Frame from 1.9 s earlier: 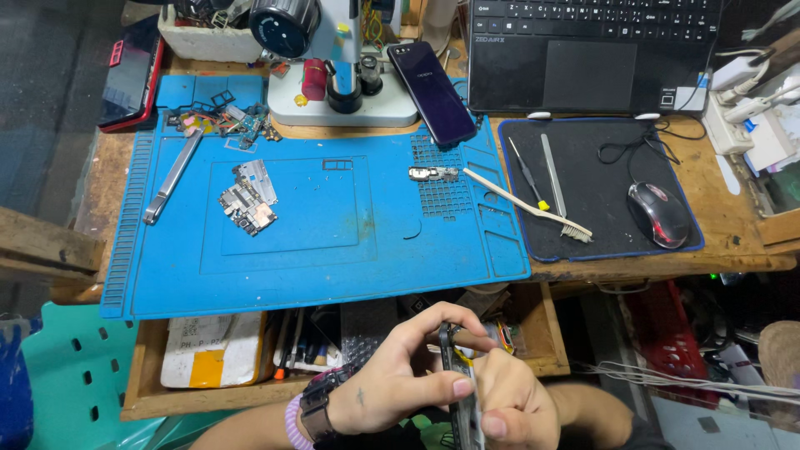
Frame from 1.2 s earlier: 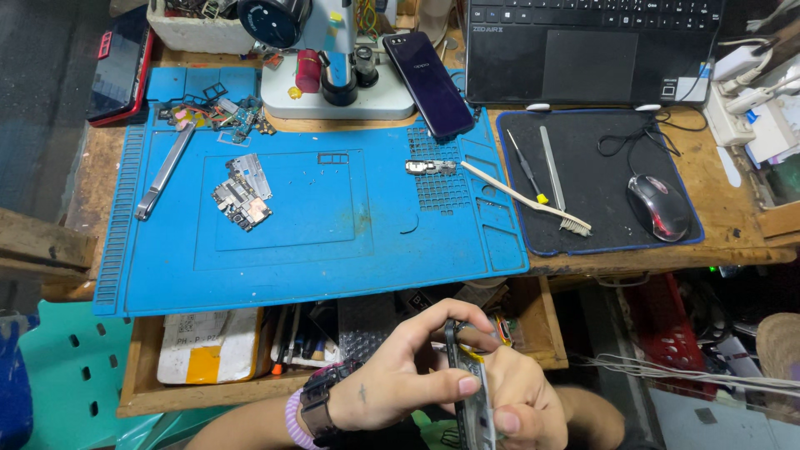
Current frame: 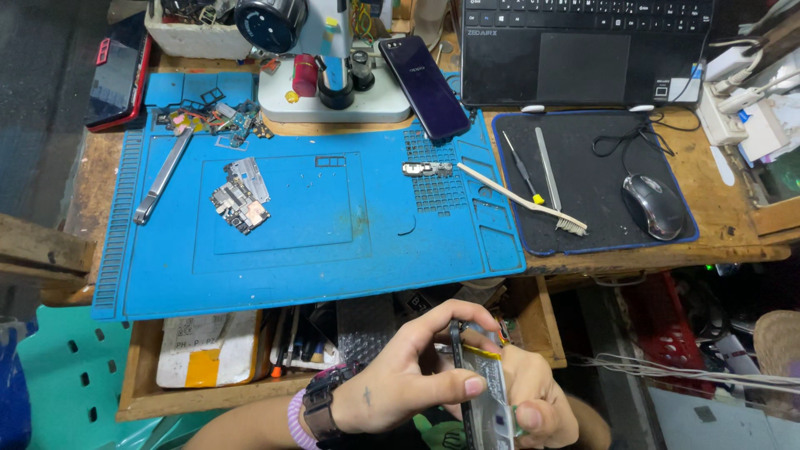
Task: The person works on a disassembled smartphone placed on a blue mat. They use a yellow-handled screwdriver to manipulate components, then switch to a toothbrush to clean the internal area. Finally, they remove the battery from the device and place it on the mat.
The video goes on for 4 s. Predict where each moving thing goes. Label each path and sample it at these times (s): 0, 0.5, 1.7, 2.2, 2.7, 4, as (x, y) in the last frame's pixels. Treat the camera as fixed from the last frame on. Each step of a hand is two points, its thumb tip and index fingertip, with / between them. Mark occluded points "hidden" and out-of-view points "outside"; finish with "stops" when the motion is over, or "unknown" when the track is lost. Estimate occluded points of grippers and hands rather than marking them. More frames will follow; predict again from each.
disassembled smartphone frame: (462, 392) (464, 392) (436, 391) (404, 328) (414, 323) (424, 327)
silver phone battery with yellow edge: (492, 401) (493, 401) (521, 396) (459, 285) (466, 294) (485, 335)
clear plastic battery film: hidden hidden (467, 398) (431, 303) (438, 302) hidden
left hand: (477, 386)/(494, 329) (478, 386)/(493, 331) (431, 362)/(471, 298) (414, 295)/(416, 235) (420, 306)/(425, 248) (427, 357)/(459, 269)
right hand: (530, 413)/(536, 442) (540, 412)/(538, 444) (596, 387)/(552, 368) (455, 317)/(461, 276) (460, 309)/(475, 292) (463, 342)/(479, 307)

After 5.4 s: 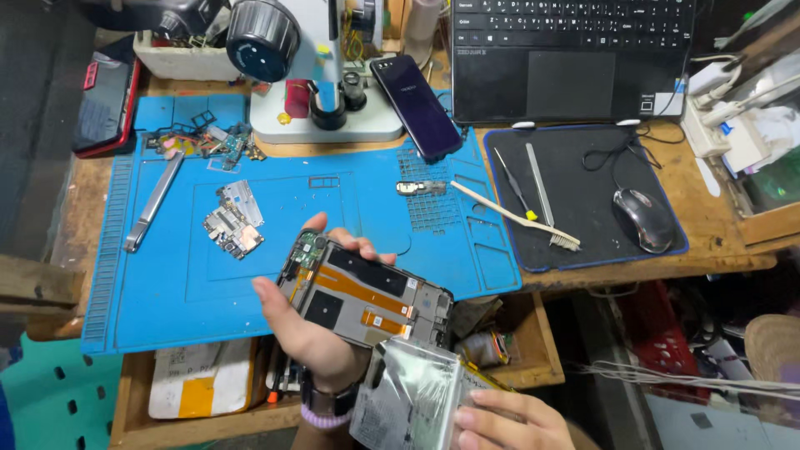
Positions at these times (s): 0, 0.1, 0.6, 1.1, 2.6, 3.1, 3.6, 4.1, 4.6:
disassembled smartphone frame: (366, 296) (360, 298) (356, 283) (316, 259) (362, 246) stops
silver phone battery with yellow edge: (475, 406) (476, 404) (475, 399) (529, 397) (432, 255) (434, 276) (455, 287) (505, 293) (564, 228)
clear plastic battery film: (406, 397) (402, 397) (396, 398) (466, 379) (404, 259) (420, 290) (437, 309) (449, 296) (441, 351)
left hand: (251, 283)/(325, 218) (239, 286)/(315, 218) (220, 264)/(307, 196) (212, 216)/(269, 185) (395, 236)/(406, 241) (422, 243)/(428, 258) (445, 262)/(450, 277) (435, 247)/(436, 275) (394, 351)/(392, 373)
right hand: (469, 438)/(469, 436) (468, 435)/(471, 434) (468, 435)/(467, 430) (505, 374)/(523, 362) (437, 238)/(436, 209) (420, 272)/(428, 230) (441, 295)/(460, 259) (522, 304)/(538, 267) (612, 229)/(581, 224)

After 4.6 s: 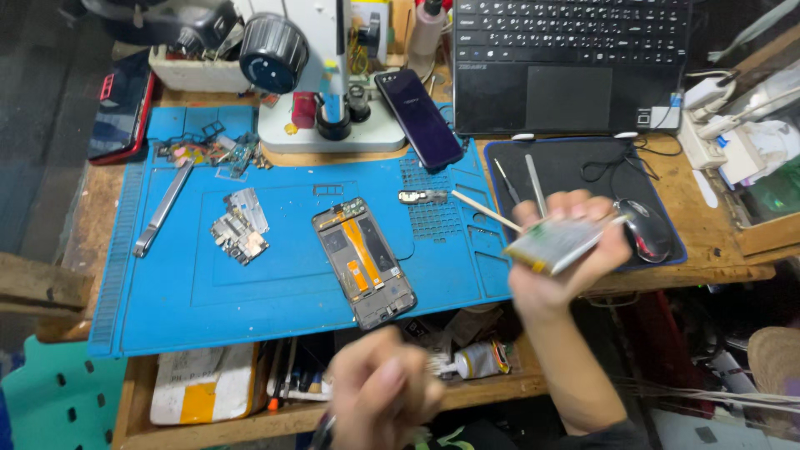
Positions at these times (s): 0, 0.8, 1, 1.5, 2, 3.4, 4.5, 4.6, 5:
silver phone battery with yellow edge: (562, 243) (643, 206) (609, 201) (568, 201) (575, 167) (555, 200) (553, 209) stops
clear plastic battery film: (438, 365) (91, 259) (99, 261) (118, 265) (136, 269) (139, 256) stops
left hand: (391, 365)/(389, 387) (94, 282)/(90, 227) (62, 282)/(79, 268) (54, 291)/(85, 295) (131, 250)/(97, 232) (258, 275)/(252, 257) (407, 325)/(400, 251) (404, 325)/(400, 253) (400, 319)/(402, 252)
right hand: (610, 243)/(579, 238) (663, 158)/(634, 177) (603, 159)/(599, 168) (695, 116)/(675, 159) (611, 100)/(621, 147) (567, 200)/(571, 167) (530, 152)/(556, 173) (538, 142)/(567, 164) (510, 161)/(533, 179)

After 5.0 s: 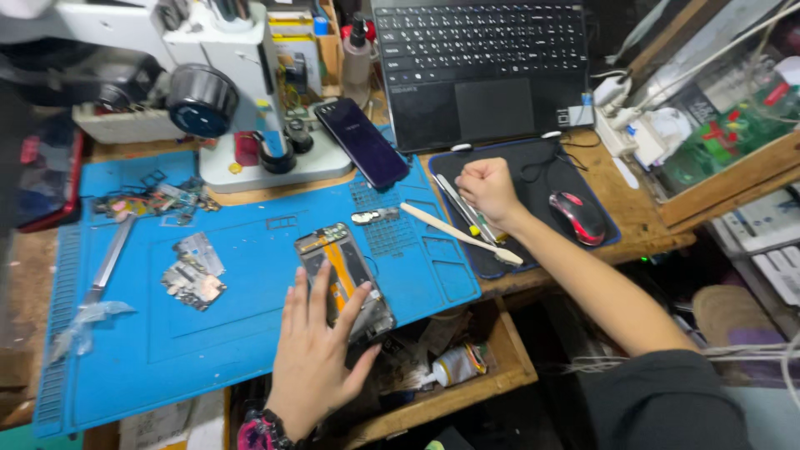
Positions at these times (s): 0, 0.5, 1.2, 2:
left hand: (372, 342)/(362, 275) (367, 343)/(353, 285) (368, 342)/(349, 284) (372, 333)/(350, 278)
right hand: (456, 173)/(479, 187) (470, 165)/(492, 176) (545, 137)/(557, 157) (497, 186)/(511, 200)

